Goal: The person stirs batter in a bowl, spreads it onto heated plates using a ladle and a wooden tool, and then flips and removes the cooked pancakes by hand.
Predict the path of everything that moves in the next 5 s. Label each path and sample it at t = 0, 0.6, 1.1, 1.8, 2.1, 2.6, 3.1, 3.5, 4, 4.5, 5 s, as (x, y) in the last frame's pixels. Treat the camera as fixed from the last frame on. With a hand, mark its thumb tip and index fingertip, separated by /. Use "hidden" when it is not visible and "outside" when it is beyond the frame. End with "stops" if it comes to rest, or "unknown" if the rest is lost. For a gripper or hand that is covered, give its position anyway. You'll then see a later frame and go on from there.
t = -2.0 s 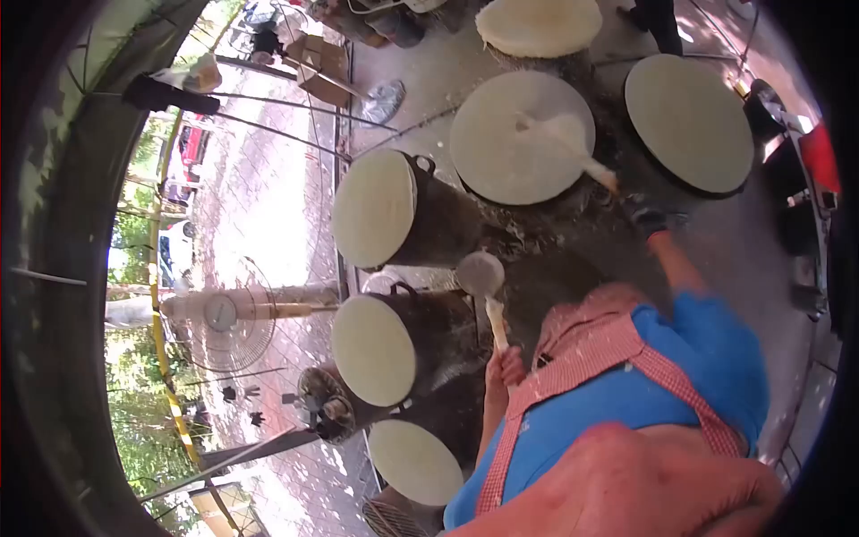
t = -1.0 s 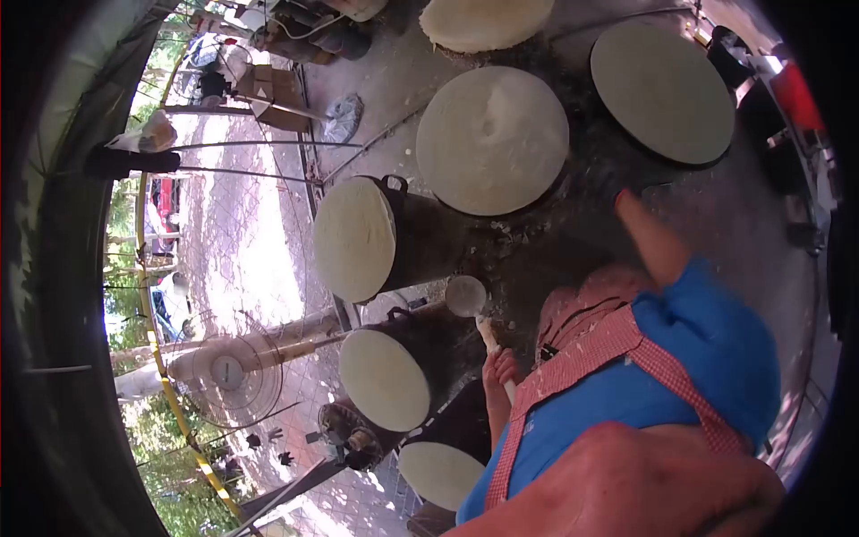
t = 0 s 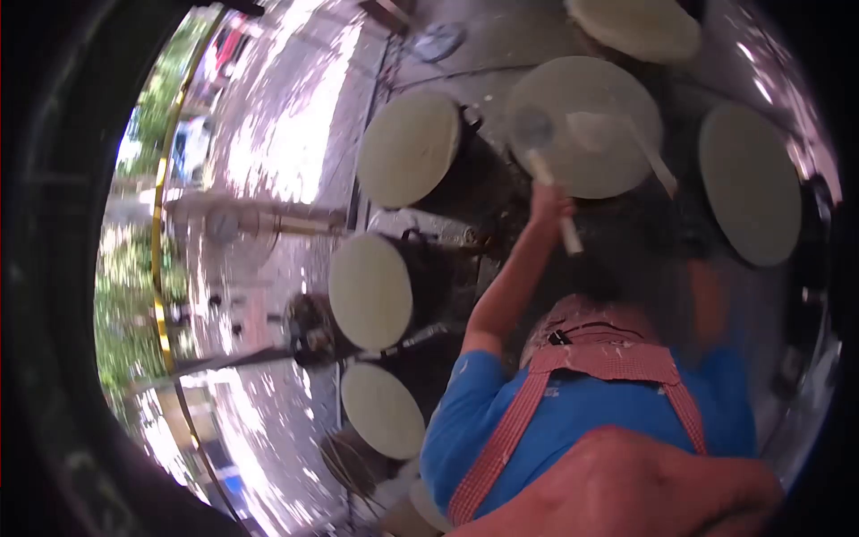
metal ladle with pale handle: (541, 164) (493, 248) (480, 387) (586, 521) (604, 517) (621, 514) (621, 514) (625, 515) (614, 517) (624, 530) (631, 520)
long wooden spreader: (647, 152) (518, 176) (443, 326) (511, 529) outside outside outside stops
yellow plastic scraper: hidden hidden hidden (663, 511) (663, 511) (663, 511) (656, 495) outside (559, 524) outside (535, 511)
left hand: (551, 185)/(548, 192) (490, 259)/(494, 275) (489, 390)/(488, 387) (599, 511)/(596, 512) (624, 508)/(612, 516) (643, 522)/(641, 522) (670, 498)/(677, 495) outside/(685, 535) (632, 519)/(625, 534) (634, 533)/(634, 536) (636, 522)/(637, 525)
right hand: (658, 203)/(659, 199) (605, 241)/(608, 231) (516, 267)/(511, 264) (526, 479)/(517, 480) (521, 508)/(512, 509) (527, 509)/(518, 516) (588, 516)/(581, 523) (627, 530)/(626, 529) (559, 529)/(555, 528) outside/(535, 535) (528, 511)/(526, 508)

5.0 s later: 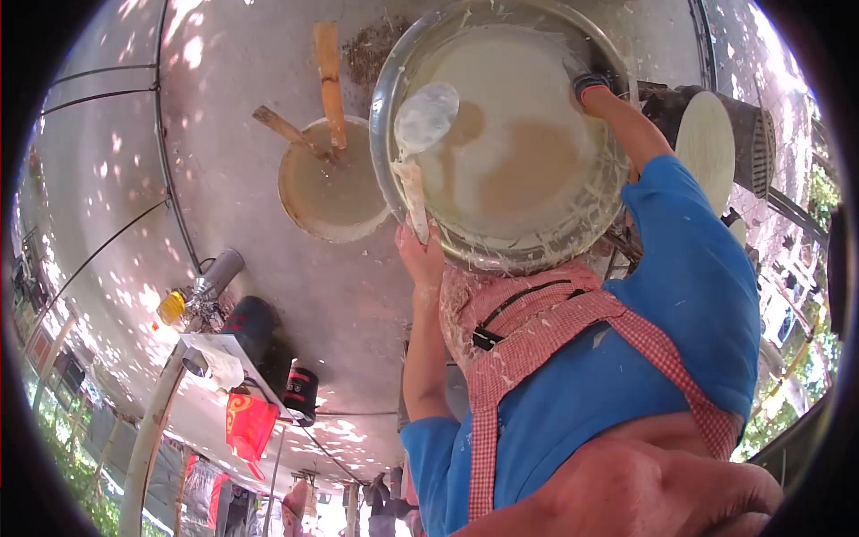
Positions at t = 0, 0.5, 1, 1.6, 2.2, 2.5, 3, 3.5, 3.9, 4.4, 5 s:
metal ladle with pale handle: (408, 169) (403, 183) (390, 189) (385, 195) (376, 202) (365, 201) (356, 201) (370, 182) (393, 170) (400, 167) (395, 163)
yellow plastic scraper: (588, 121) (586, 184) (559, 218) (503, 238) (418, 156) (429, 90) (517, 40) (548, 141) (513, 182) (521, 125) (569, 102)
right hand: (583, 92)/(584, 93) (587, 155)/(590, 155) (568, 197)/(571, 197) (506, 229)/(504, 234) (423, 149)/(421, 158) (434, 92)/(431, 93) (504, 43)/(507, 42) (568, 133)/(566, 133) (525, 189)/(520, 178) (537, 136)/(533, 133) (582, 102)/(586, 96)

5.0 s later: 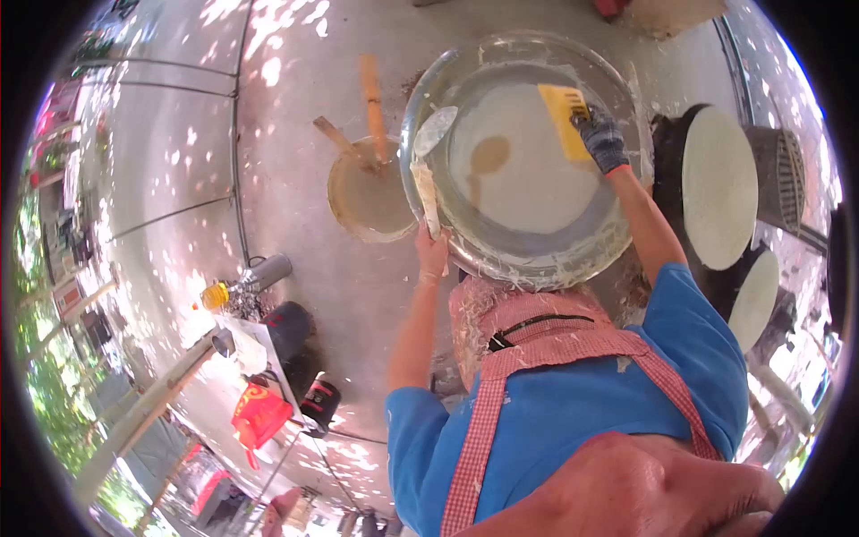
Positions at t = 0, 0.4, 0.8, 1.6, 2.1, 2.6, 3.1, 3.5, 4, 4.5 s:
metal ladle with pale handle: (423, 175) (330, 281) (397, 258) (641, 295) (656, 417) (643, 462) (673, 450) (666, 441) (664, 447) (660, 457)
long wooden spreader: (644, 141) (644, 141) (644, 141) (674, 246) (643, 431) (590, 499) (652, 469) (682, 441) (690, 484) (659, 522)
yellow plastic scraper: (565, 119) (392, 171) (390, 217) stops
large thin round pancake: hidden hidden (654, 467) (654, 467) (654, 467) (654, 467) (654, 467) (655, 467) (657, 472) (647, 483)
left hand: (445, 233)/(437, 211) (398, 305)/(379, 290) (422, 321)/(422, 296) (594, 350)/(604, 319) (642, 416)/(640, 409) (639, 459)/(634, 459) (674, 446)/(669, 447) (670, 437)/(665, 438) (667, 445)/(661, 443) (662, 454)/(662, 452)
right hand: (576, 118)/(582, 114) (400, 183)/(406, 155) (603, 213)/(631, 201) (653, 342)/(656, 335) (596, 446)/(591, 444) (579, 495)/(578, 498) (621, 481)/(621, 483) (653, 467)/(657, 468) (658, 495)/(656, 497) (639, 514)/(637, 514)

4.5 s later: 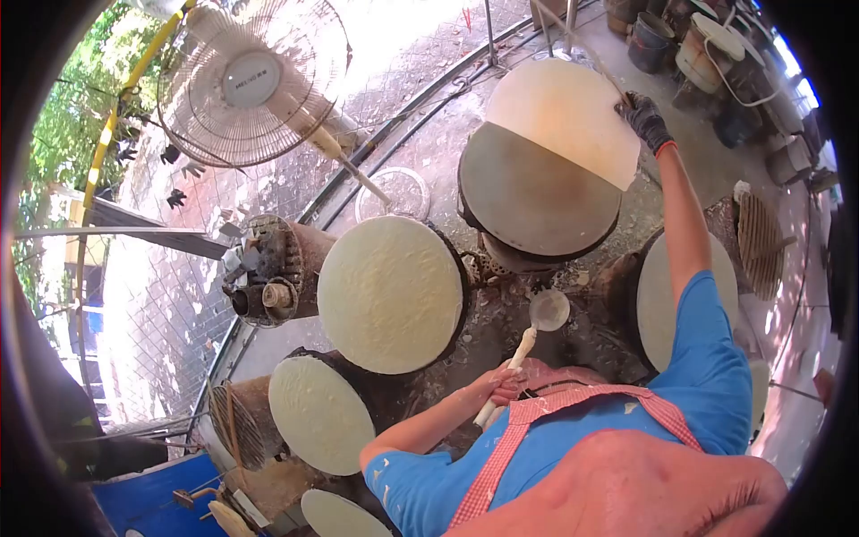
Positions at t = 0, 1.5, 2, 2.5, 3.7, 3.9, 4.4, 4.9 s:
metal ladle with pale handle: (529, 340) (566, 426) outside outside outside outside outside outside
long wooden spreader: (584, 47) (735, 205) (425, 529) outside outside outside outside outside
left hand: (520, 369)/(519, 372) (568, 457)/(572, 439) outside outside outside outside outside outside
right hand: (619, 107)/(621, 102) (722, 246)/(720, 244) (464, 489)/(462, 482) outside outside outside outside outside

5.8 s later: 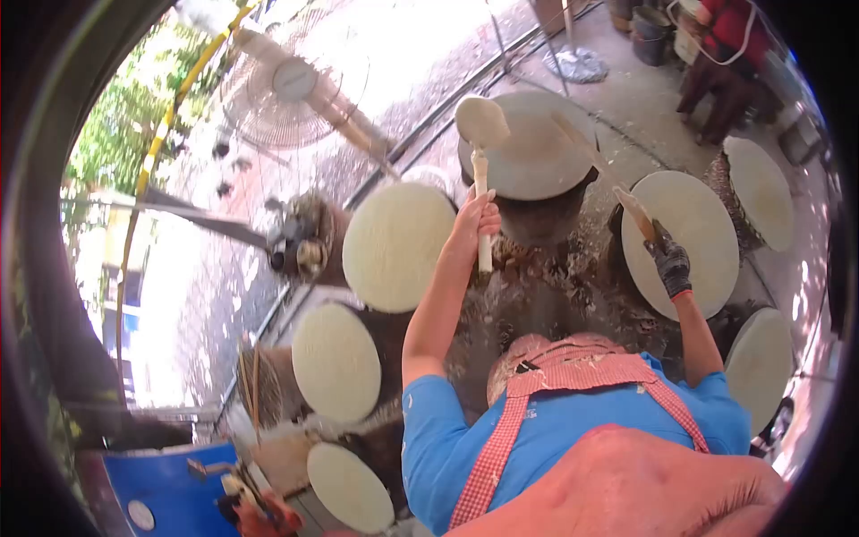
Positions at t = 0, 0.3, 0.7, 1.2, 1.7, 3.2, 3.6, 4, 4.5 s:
metal ladle with pale handle: (479, 161) (509, 126) (475, 82) (449, 176) (451, 182) (433, 240) (429, 251) (411, 265) (381, 277)
long wooden spreader: (611, 181) (564, 148) (563, 125) (542, 132) (525, 134) (496, 138) (506, 126) (614, 205) (543, 200)
left hand: (490, 196)/(488, 190) (514, 146)/(510, 134) (485, 120)/(472, 97) (446, 218)/(437, 194) (450, 221)/(444, 200) (452, 271)/(443, 263) (447, 281)/(440, 272) (417, 298)/(414, 287) (378, 328)/(388, 298)
right hand: (644, 247)/(650, 233) (600, 198)/(603, 191) (584, 172)/(587, 168) (555, 164)/(559, 162) (564, 164)/(566, 157) (558, 142)/(554, 144) (560, 134)/(554, 132) (655, 239)/(653, 235) (554, 254)/(558, 250)

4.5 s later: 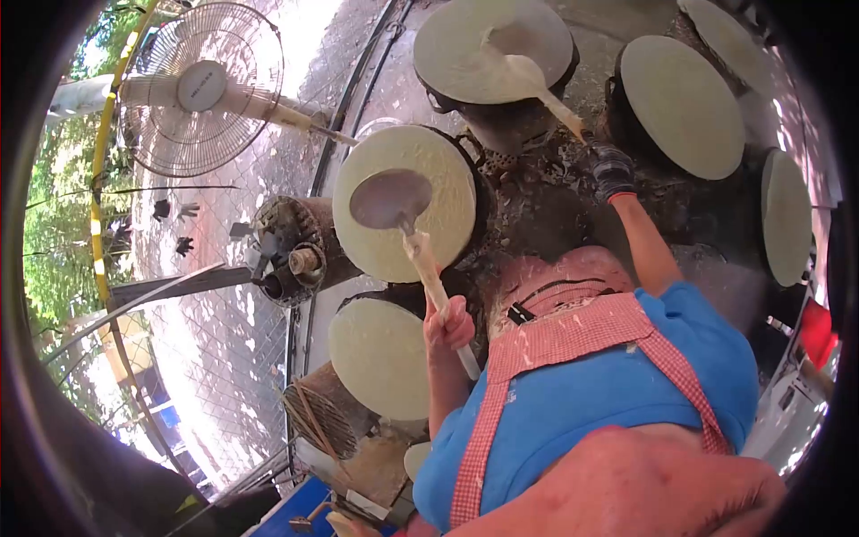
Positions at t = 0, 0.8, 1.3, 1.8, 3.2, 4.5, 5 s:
metal ladle with pale handle: (417, 247) (455, 202) (479, 174) (454, 206) (480, 134) (715, 218) (682, 194)
long wooden spreader: (544, 94) (561, 55) (552, 15) (538, 53) (528, 90) (817, 207) hidden
large thin round pancake: (787, 217) (787, 217) (787, 217) (787, 217) (787, 217) (807, 225) hidden
left hand: (444, 309)/(435, 267) (473, 259)/(469, 229) (489, 225)/(492, 207) (464, 249)/(475, 239) (497, 154)/(502, 171) (703, 234)/(714, 236) (671, 216)/(681, 215)
right hand: (580, 146)/(579, 142) (571, 95)/(572, 92) (568, 25)/(576, 35) (579, 104)/(581, 99) (607, 154)/(605, 140) (820, 236)/(820, 236) unknown

